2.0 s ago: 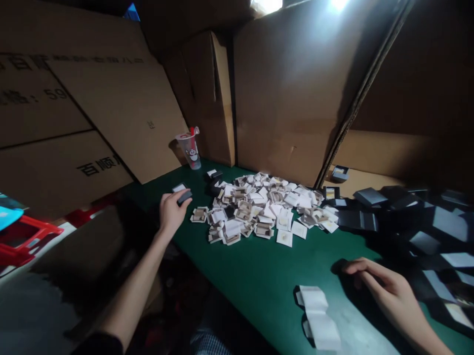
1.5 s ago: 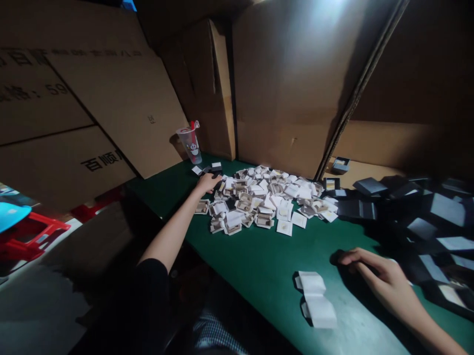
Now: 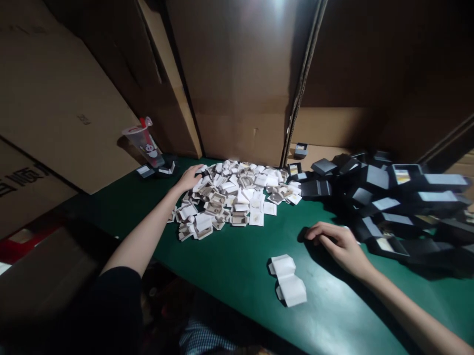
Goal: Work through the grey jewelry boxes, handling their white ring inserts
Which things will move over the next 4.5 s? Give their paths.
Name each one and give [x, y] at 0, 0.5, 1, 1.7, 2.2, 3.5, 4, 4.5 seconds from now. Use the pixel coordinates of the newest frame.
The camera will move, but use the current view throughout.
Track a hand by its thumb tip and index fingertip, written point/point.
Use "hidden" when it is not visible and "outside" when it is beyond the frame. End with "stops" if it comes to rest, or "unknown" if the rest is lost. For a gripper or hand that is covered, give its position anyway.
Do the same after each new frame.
grey jewelry box: [315, 188] [315, 188] [314, 187] [310, 202] [319, 205] [304, 209] [298, 210] [301, 208]
unfolded white ring insert: [287, 279] [287, 279] [287, 279] [287, 279] [292, 247] [289, 256] stops
white ring insert: [199, 176] [205, 145] [314, 230] [311, 226] [297, 236] stops
white ring insert: hidden hidden hidden hidden hidden [285, 201] [293, 211] [301, 217]
left hand: [202, 174]/[204, 170] [208, 154]/[208, 146] [310, 243]/[312, 235] [306, 248]/[306, 241] [301, 249]/[303, 242] [281, 205]/[285, 206] [290, 213]/[291, 213] [294, 221]/[302, 224]
right hand: [318, 234]/[310, 242] [324, 214]/[312, 210] [322, 205]/[314, 191] [325, 205]/[318, 195] [324, 201]/[327, 196] [315, 212]/[313, 215] [306, 228]/[305, 220] [314, 225]/[305, 221]

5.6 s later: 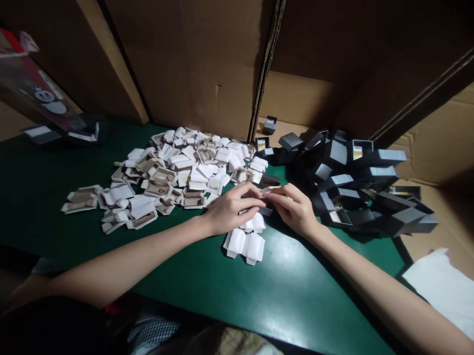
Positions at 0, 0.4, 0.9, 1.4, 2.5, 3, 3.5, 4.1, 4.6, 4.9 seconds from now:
white ring insert: [264, 196] [264, 190] [267, 191] [265, 195] [264, 198] [264, 195] [264, 195] [259, 190] stops
left hand: [258, 207]/[268, 208] [255, 201]/[261, 203] [256, 203]/[261, 204] [257, 207]/[259, 208] [256, 209]/[258, 209] [255, 209]/[258, 208] [255, 209]/[256, 208] [255, 209]/[257, 205] [255, 207]/[261, 203] [241, 189]/[252, 175]
right hand: [274, 201]/[264, 197] [277, 198]/[269, 196] [283, 194]/[277, 193] [277, 200]/[271, 200] [275, 202]/[262, 200] [277, 202]/[262, 196] [275, 203]/[266, 199] [274, 203]/[265, 197] stops

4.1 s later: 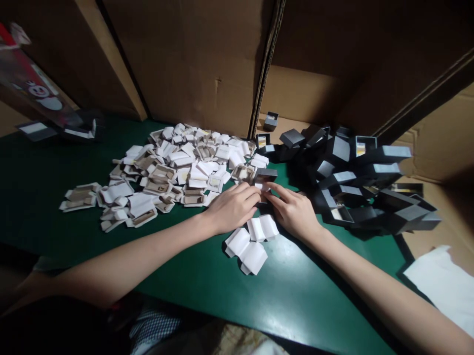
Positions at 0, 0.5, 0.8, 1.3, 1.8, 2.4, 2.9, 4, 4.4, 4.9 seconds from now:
white ring insert: hidden hidden [244, 179] [240, 183] [250, 185] [259, 190] [263, 190] [268, 189] [264, 193] [260, 195]
left hand: [255, 207]/[257, 203] [256, 205]/[261, 200] [242, 186]/[252, 172] [244, 190]/[244, 171] [252, 178]/[252, 171] [257, 187]/[254, 189] [263, 199]/[264, 180] [254, 203]/[259, 203] [252, 202]/[257, 188] [256, 201]/[261, 189]
right hand: [275, 201]/[265, 195] [274, 201]/[265, 195] [275, 200]/[264, 194] [275, 201]/[264, 194] [276, 202]/[262, 196] [266, 214]/[256, 206] [272, 206]/[267, 206] [274, 201]/[271, 188] [269, 203]/[265, 193] [267, 206]/[261, 192]

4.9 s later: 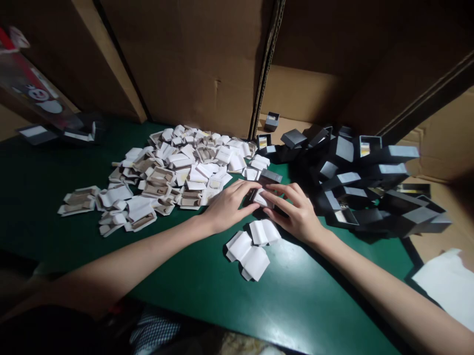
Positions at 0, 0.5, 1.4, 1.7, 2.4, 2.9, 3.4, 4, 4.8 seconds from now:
left hand: [258, 204]/[263, 191] [257, 204]/[263, 195] [256, 203]/[254, 205] [254, 201]/[255, 195] [262, 205]/[260, 197] [266, 207]/[259, 206] [256, 201]/[261, 203] [259, 207]/[259, 208] [260, 212]/[262, 194]
right hand: [268, 209]/[263, 194] [273, 204]/[271, 199] [274, 203]/[271, 200] [273, 206]/[268, 199] [272, 204]/[269, 201] [274, 204]/[272, 203] [275, 202]/[271, 201] [274, 203]/[269, 202] [273, 199]/[272, 197]

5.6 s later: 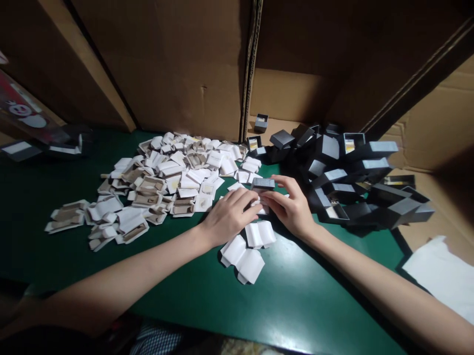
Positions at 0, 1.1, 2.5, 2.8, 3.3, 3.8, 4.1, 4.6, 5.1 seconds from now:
grey jewelry box: [262, 191] [265, 191] [262, 191] [264, 192] [260, 191] [261, 199] [255, 204] [249, 203] [247, 207]
white ring insert: [260, 204] [263, 204] [262, 195] [264, 196] [261, 206] [258, 208] [256, 217] [248, 214] [244, 219]
left hand: [255, 213]/[261, 206] [254, 212]/[264, 207] [234, 197]/[240, 177] [234, 196]/[243, 179] [254, 214]/[268, 205] [246, 201]/[259, 196] [250, 202]/[258, 197] [249, 199]/[250, 198] [245, 201]/[246, 204]
right hand: [268, 199]/[262, 197] [269, 201]/[266, 199] [280, 205]/[271, 211] [278, 194]/[271, 199] [264, 214]/[262, 210] [266, 213]/[269, 216] [264, 223]/[262, 222] [262, 232]/[259, 230] [261, 238]/[256, 237]

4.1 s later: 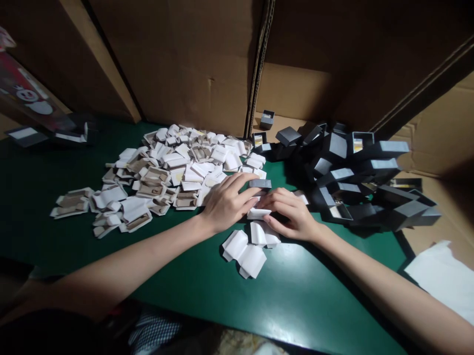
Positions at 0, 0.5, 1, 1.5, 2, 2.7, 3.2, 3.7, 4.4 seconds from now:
grey jewelry box: [258, 199] [252, 198] [250, 202] [250, 201] [247, 197] [247, 187] [253, 202] [257, 202] [254, 207]
white ring insert: [258, 212] [250, 209] [247, 214] [255, 212] [276, 185] [267, 184] [254, 194] [255, 195] [252, 206]
left hand: [253, 197]/[262, 192] [252, 194]/[253, 193] [248, 196]/[249, 199] [250, 194]/[253, 195] [249, 190]/[251, 188] [251, 208]/[252, 164] [254, 224]/[260, 171] [254, 225]/[264, 180] [255, 226]/[265, 180]
right hand: [266, 218]/[264, 218] [264, 227]/[261, 225] [263, 232]/[258, 231] [269, 223]/[265, 222] [282, 188]/[283, 198] [275, 187]/[277, 181] [262, 197]/[260, 192] [264, 200]/[258, 197] [258, 217]/[246, 204]

